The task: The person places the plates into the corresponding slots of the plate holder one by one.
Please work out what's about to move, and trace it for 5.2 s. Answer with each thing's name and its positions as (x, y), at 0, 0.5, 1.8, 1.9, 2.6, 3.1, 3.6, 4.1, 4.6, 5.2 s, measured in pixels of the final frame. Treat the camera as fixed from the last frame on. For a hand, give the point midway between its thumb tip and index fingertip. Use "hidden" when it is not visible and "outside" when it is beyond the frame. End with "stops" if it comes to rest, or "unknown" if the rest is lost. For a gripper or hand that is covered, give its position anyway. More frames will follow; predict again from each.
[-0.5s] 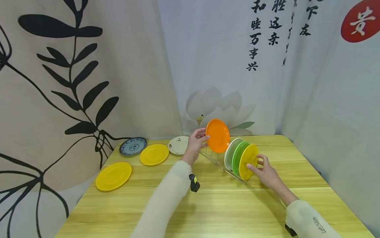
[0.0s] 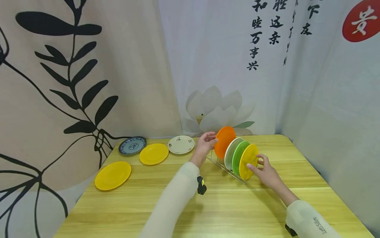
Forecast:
left hand: (213, 136) (208, 138) (167, 142) (163, 143) (137, 153) (123, 154) (101, 162) (85, 175) (88, 182) (92, 184)

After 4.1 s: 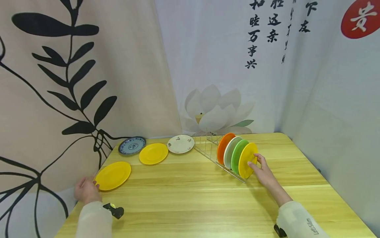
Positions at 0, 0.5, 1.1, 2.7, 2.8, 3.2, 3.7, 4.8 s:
yellow plate: (113, 176) (113, 176) (113, 176) hidden (113, 174) (116, 166) (133, 150) (172, 134)
left hand: (85, 176) (88, 182) (92, 184) unknown

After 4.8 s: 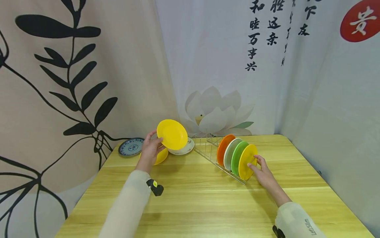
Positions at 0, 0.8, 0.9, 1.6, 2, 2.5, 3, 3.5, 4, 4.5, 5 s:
yellow plate: (172, 135) (206, 131) (207, 132) (217, 137) (216, 144) stops
yellow plate: (160, 156) (160, 156) (160, 156) (160, 156) (160, 156) (160, 156) (160, 156) (160, 156) (160, 156) (152, 154) (153, 153)
left hand: (157, 134) (193, 129) (195, 129) (206, 136) (197, 136) (173, 139) (145, 149) (131, 161) (136, 163) (139, 162) (141, 163)

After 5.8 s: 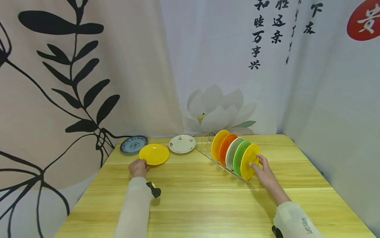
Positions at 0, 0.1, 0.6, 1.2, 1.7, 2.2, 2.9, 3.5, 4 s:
yellow plate: (154, 154) (154, 155) (153, 156) (153, 154) (158, 147) (164, 142) (174, 133) (187, 128) (200, 127)
left hand: (141, 160) (140, 160) (140, 160) (138, 155) (143, 148) (148, 143) (160, 135) (173, 129) (186, 128)

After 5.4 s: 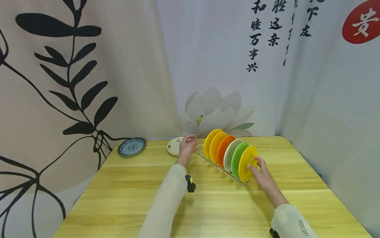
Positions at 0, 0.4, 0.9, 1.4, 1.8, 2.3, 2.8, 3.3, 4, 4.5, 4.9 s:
left hand: (192, 138) (185, 139) (173, 142) (163, 148) (166, 151) (170, 152) (171, 153) (164, 155) (157, 155) (157, 151) (156, 146)

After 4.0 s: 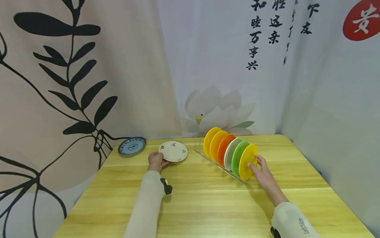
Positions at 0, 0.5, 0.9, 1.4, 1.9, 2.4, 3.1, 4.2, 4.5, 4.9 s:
white floral plate: (173, 151) (172, 150) (172, 143) (173, 138) (176, 131) (184, 128) (197, 128) (204, 136) stops
left hand: (157, 154) (158, 150) (157, 145) (159, 140) (161, 134) (170, 131) (184, 131) (188, 135) (185, 135) (173, 136)

